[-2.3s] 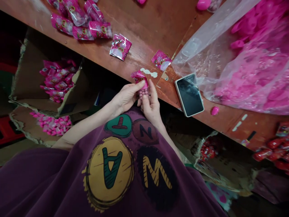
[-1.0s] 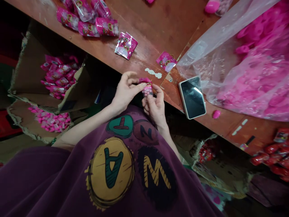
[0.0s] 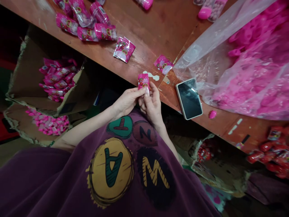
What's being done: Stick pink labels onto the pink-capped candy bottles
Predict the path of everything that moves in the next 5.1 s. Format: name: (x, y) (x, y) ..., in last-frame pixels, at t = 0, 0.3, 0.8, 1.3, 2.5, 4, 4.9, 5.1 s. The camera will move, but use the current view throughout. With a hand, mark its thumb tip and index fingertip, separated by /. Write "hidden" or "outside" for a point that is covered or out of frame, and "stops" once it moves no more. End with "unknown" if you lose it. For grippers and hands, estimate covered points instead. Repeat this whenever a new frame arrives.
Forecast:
pink printed label sleeve: (164, 64) (164, 64) (164, 64) (165, 61) (146, 68) (153, 57) (131, 54) (132, 58)
pink-capped candy bottle: (144, 3) (144, 3) (144, 3) (144, 3) (144, 3) (144, 3) (154, 27) (166, 43)
left hand: (151, 85)/(147, 94) (149, 82)/(145, 95) (150, 86)/(144, 95) (83, 80)/(90, 84) (142, 81)/(141, 86) (160, 55)/(150, 68) (131, 57)/(128, 64) (134, 63)/(129, 67)
right hand: (145, 93)/(148, 82) (145, 92)/(149, 82) (141, 94)/(143, 84) (147, 71)/(155, 64) (151, 68)/(150, 69) (157, 60)/(155, 56) (160, 32)/(152, 23) (179, 30)/(182, 21)

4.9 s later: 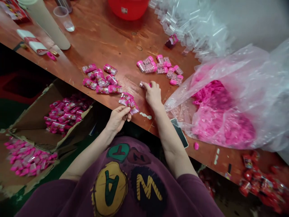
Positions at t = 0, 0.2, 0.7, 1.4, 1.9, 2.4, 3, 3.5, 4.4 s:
pink printed label sleeve: (132, 107) (132, 108) (130, 110) (133, 110) (141, 113) (142, 118) (142, 123) hidden hidden
pink-capped candy bottle: (144, 86) (153, 95) (147, 96) (150, 121) (145, 125) (145, 126) (143, 126) hidden hidden
left hand: (132, 108)/(129, 111) (133, 111)/(129, 112) (128, 111)/(127, 113) (133, 111)/(131, 114) (142, 115)/(140, 120) (148, 122)/(145, 128) (148, 125)/(145, 133) (72, 119)/(77, 121) (115, 85)/(117, 81)
right hand: (148, 89)/(143, 83) (160, 90)/(161, 85) (147, 95)/(156, 86) (150, 119)/(150, 110) (144, 125)/(149, 115) (144, 128)/(148, 116) (145, 130)/(145, 120) (136, 110)/(132, 106) (120, 95)/(123, 81)

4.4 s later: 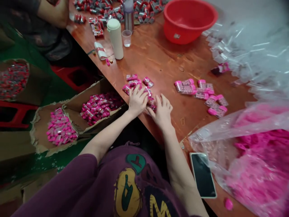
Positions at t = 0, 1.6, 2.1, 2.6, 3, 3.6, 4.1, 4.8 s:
cluster of unlabelled pink-capped bottles: (201, 94) (201, 94) (201, 94) (201, 94) (202, 95) (197, 104) (195, 103) (184, 106)
left hand: (149, 98)/(152, 95) (141, 136)/(142, 136) (144, 145)/(142, 144) unknown

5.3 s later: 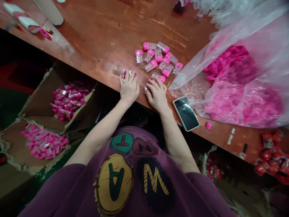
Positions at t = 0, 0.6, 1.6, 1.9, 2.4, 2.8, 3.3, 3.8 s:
pink printed label sleeve: hidden hidden (137, 87) (124, 87) (141, 99) (141, 99) (138, 96) (141, 97)
pink-capped candy bottle: (148, 88) (148, 88) (148, 88) (148, 88) (148, 88) (148, 88) (154, 88) (150, 104)
left hand: (137, 84)/(140, 76) (125, 87)/(127, 80) (136, 85)/(131, 93) (128, 83)/(123, 92) (147, 96)/(141, 104) (146, 99)/(141, 105) (141, 91)/(136, 98) (144, 90)/(141, 97)
right hand: (146, 91)/(145, 85) (129, 80)/(130, 75) (140, 87)/(142, 81) (139, 90)/(141, 87) (144, 99)/(143, 103) (144, 99)/(142, 105) (151, 86)/(156, 83) (148, 107)/(154, 101)

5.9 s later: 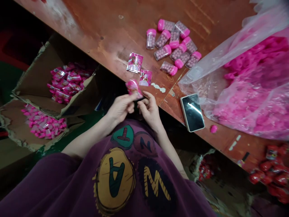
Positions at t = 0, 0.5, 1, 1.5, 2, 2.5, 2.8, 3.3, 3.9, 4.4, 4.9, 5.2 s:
pink printed label sleeve: (145, 77) (145, 81) (141, 91) (144, 86) (142, 82) (144, 81) (145, 82) (146, 81) (145, 85) (146, 83) (147, 89) (143, 90)
pink-capped candy bottle: (169, 69) (169, 69) (169, 69) (169, 69) (168, 75) (169, 85) (159, 95) (152, 95) (152, 99) (150, 100) (152, 102) (156, 100)
left hand: (135, 89)/(134, 96) (119, 86)/(121, 91) (144, 93)/(142, 100) (149, 87)/(142, 92) (147, 77)/(144, 82) (146, 74)/(143, 79) (149, 74)/(144, 80) (153, 75)/(147, 85) (158, 87)/(152, 95) (155, 88)/(151, 96) (152, 86)/(144, 95) (148, 82)/(139, 93)
right hand: (140, 101)/(142, 92) (138, 91)/(145, 80) (149, 97)/(154, 85) (151, 85)/(150, 81) (156, 73)/(164, 72) (170, 88)/(175, 76) (162, 97)/(162, 85) (154, 99)/(159, 87) (157, 99)/(160, 88) (156, 99)/(156, 89) (152, 101)/(153, 91) (158, 100)/(161, 89)

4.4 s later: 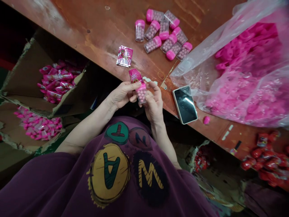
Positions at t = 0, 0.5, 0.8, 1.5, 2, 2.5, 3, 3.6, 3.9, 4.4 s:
pink printed label sleeve: (135, 76) (138, 82) (134, 84) (136, 83) (140, 83) (139, 83) (137, 87) (131, 86) (135, 89) (126, 87)
pink-capped candy bottle: (141, 93) (144, 96) (149, 94) (141, 97) (143, 93) (141, 91) (138, 94) (136, 95) (136, 94) (127, 89)
left hand: (145, 81)/(142, 89) (143, 79)/(136, 89) (138, 75)/(130, 87) (142, 76)/(136, 92) (147, 83)/(141, 97) (148, 89)/(142, 97) (145, 88)/(141, 98) (138, 86)/(135, 97) (138, 88)/(136, 98) (127, 84)/(126, 95)
right hand: (147, 92)/(148, 82) (144, 94)/(144, 84) (149, 93)/(153, 83) (140, 96)/(147, 86) (139, 96)/(147, 85) (141, 98)/(145, 89) (137, 97)/(144, 87) (132, 97)/(139, 86) (137, 97)/(139, 88) (127, 93)/(130, 88)

